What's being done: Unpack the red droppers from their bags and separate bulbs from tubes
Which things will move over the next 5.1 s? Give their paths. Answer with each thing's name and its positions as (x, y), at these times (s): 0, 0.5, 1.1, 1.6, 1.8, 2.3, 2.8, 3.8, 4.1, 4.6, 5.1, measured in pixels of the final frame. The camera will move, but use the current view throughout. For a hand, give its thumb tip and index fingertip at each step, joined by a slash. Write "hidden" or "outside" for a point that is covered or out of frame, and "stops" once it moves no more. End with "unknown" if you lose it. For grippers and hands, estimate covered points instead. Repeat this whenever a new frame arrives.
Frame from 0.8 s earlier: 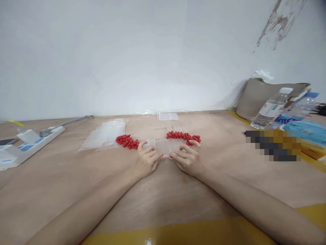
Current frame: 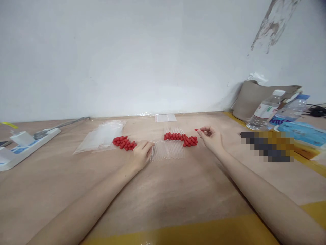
red dropper bulb: (197, 129) (194, 137) hidden hidden hidden hidden hidden hidden hidden hidden hidden
red dropper bulb: hidden hidden hidden hidden (186, 133) (176, 150) (170, 159) (193, 125) (196, 123) (193, 135) hidden
clear dropper tube: hidden hidden hidden hidden (185, 127) (164, 147) (163, 159) (152, 139) (155, 144) (156, 148) hidden
left hand: (151, 147)/(155, 147) (160, 158)/(160, 151) (160, 162)/(163, 150) (156, 160)/(159, 150) (156, 158)/(159, 148) (154, 154)/(154, 140) (162, 158)/(162, 158) (146, 145)/(152, 139) (150, 148)/(154, 148) (161, 157)/(162, 149) (158, 158)/(163, 149)
right hand: (198, 130)/(201, 129) (193, 138)/(191, 137) (194, 130)/(194, 131) (179, 124)/(181, 124) (181, 123)/(182, 122) (175, 150)/(171, 144) (169, 160)/(169, 158) (194, 128)/(193, 123) (195, 125)/(198, 124) (191, 134)/(193, 134) (189, 126)/(192, 128)

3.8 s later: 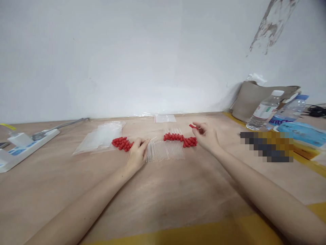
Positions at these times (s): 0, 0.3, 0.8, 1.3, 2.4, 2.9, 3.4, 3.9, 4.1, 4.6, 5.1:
red dropper bulb: (193, 126) (195, 123) (192, 135) hidden hidden hidden hidden hidden hidden hidden hidden
clear dropper tube: (151, 140) (154, 145) (155, 149) hidden hidden hidden hidden hidden hidden hidden hidden
red dropper bulb: hidden hidden hidden hidden (172, 154) (168, 160) (169, 159) (183, 141) (191, 128) (192, 135) (192, 135)
clear dropper tube: hidden hidden hidden hidden (159, 153) (161, 159) (162, 159) (156, 145) (156, 139) (162, 147) hidden
left hand: (146, 146)/(151, 140) (149, 149)/(154, 149) (160, 158)/(161, 149) (158, 159)/(162, 149) (155, 156)/(155, 142) (160, 158)/(161, 158) (159, 158)/(159, 159) (148, 150)/(154, 146) (149, 146)/(156, 139) (161, 154)/(164, 152) (163, 162)/(166, 149)
right hand: (193, 129)/(192, 124) (194, 125)/(197, 124) (191, 134)/(193, 135) (189, 127)/(191, 128) (171, 154)/(168, 152) (167, 160)/(167, 158) (171, 157)/(170, 159) (183, 143)/(182, 140) (189, 128)/(190, 128) (191, 135)/(193, 135) (190, 134)/(191, 135)

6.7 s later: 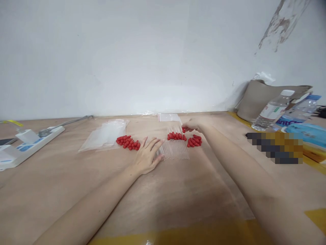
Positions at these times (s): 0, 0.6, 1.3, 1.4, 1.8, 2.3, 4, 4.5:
red dropper bulb: (184, 130) (178, 154) (176, 158) (175, 159) (183, 154) (201, 125) hidden hidden
clear dropper tube: (181, 125) (169, 153) (169, 158) (169, 159) (165, 153) (163, 140) hidden hidden
red dropper bulb: hidden hidden hidden hidden hidden hidden (188, 130) (183, 153)
clear dropper tube: hidden hidden hidden hidden hidden hidden (184, 125) (174, 153)
left hand: (163, 155)/(164, 141) (169, 156)/(172, 151) (168, 156)/(167, 158) (168, 156)/(166, 158) (161, 152)/(162, 155) (160, 144)/(164, 143) (167, 157)/(168, 146) (170, 154)/(174, 149)
right hand: (179, 129)/(183, 131) (177, 155)/(174, 149) (177, 158)/(173, 157) (179, 158)/(174, 158) (184, 153)/(181, 155) (202, 126)/(201, 125) (184, 128)/(186, 129) (179, 154)/(178, 154)

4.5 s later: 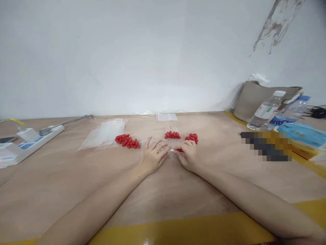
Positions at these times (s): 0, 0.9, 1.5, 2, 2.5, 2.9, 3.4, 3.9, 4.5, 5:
red dropper bulb: (179, 150) (171, 153) (181, 143) (194, 126) (192, 134) hidden hidden hidden hidden hidden
clear dropper tube: (170, 150) (165, 152) (158, 146) (162, 138) (164, 146) hidden hidden hidden hidden hidden
red dropper bulb: hidden hidden hidden hidden hidden hidden hidden (179, 130) (174, 151) (172, 154)
clear dropper tube: hidden hidden hidden hidden hidden hidden hidden (174, 124) (166, 150) (166, 153)
left hand: (167, 152)/(171, 147) (162, 151)/(160, 155) (153, 146)/(152, 152) (159, 145)/(162, 146) (168, 153)/(168, 150) (169, 158)/(169, 148) (162, 150)/(162, 143) (159, 148)/(159, 139) (164, 149)/(168, 149) (165, 153)/(166, 154)
right hand: (175, 151)/(175, 152) (175, 151)/(171, 151) (182, 144)/(183, 146) (193, 126)/(194, 126) (190, 132)/(192, 133) (192, 125)/(193, 128) (175, 134)/(179, 134) (177, 129)/(181, 133) (173, 153)/(174, 151) (173, 154)/(174, 155)

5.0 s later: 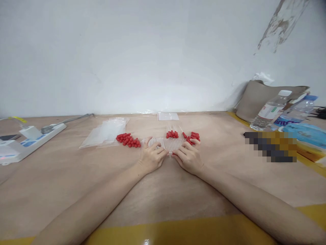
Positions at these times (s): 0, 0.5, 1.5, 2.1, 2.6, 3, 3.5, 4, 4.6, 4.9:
red dropper bulb: (174, 154) (177, 152) (195, 133) hidden hidden hidden hidden hidden hidden hidden
clear dropper tube: (168, 153) (168, 152) (166, 144) hidden hidden hidden hidden hidden hidden hidden
red dropper bulb: (185, 136) (185, 136) (185, 136) (185, 136) (183, 145) (182, 151) (174, 153) (175, 152) (178, 153) (187, 141)
clear dropper tube: (181, 129) (181, 129) (181, 129) (181, 129) (181, 121) (173, 148) (168, 153) (169, 152) (171, 153) (163, 140)
left hand: (166, 153)/(168, 154) (163, 151)/(163, 152) (172, 152)/(170, 152) (171, 158)/(172, 147) (167, 150)/(167, 138) (168, 148)/(171, 144) (166, 152)/(165, 153) (166, 151)/(163, 157) (165, 152)/(163, 158) (157, 145)/(160, 144)
right hand: (175, 154)/(175, 155) (181, 152)/(179, 154) (194, 131)/(195, 132) (188, 127)/(189, 128) (182, 124)/(184, 128) (179, 151)/(180, 151) (174, 154)/(175, 154) (180, 151)/(175, 153) (180, 150)/(183, 156) (189, 140)/(189, 142)

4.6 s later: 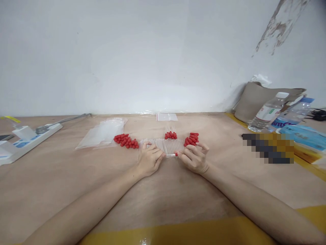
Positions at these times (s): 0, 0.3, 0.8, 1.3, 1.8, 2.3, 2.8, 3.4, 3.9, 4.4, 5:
red dropper bulb: (177, 154) (185, 142) (193, 126) (194, 133) (194, 133) (194, 134) hidden hidden hidden hidden hidden
clear dropper tube: (170, 155) (162, 142) (168, 141) (171, 148) hidden hidden hidden hidden hidden hidden hidden
red dropper bulb: hidden hidden hidden hidden hidden hidden hidden (183, 134) (182, 153) (179, 153) (195, 137)
clear dropper tube: hidden hidden hidden hidden hidden hidden hidden (173, 127) (173, 151) (173, 152) (164, 140)
left hand: (164, 154)/(161, 159) (156, 146)/(158, 145) (167, 148)/(171, 151) (176, 157)/(175, 150) (174, 159)/(176, 150) (172, 158)/(174, 149) (173, 159)/(172, 148) (169, 150)/(168, 137) (172, 151)/(176, 152) (172, 152)/(172, 153) (159, 143)/(162, 140)
right hand: (179, 151)/(181, 157) (188, 142)/(187, 143) (194, 127)/(196, 128) (194, 131)/(197, 133) (194, 131)/(197, 133) (195, 129)/(197, 131) (173, 133)/(176, 133) (182, 133)/(183, 136) (181, 153)/(179, 149) (180, 153)/(179, 153) (199, 136)/(195, 134)

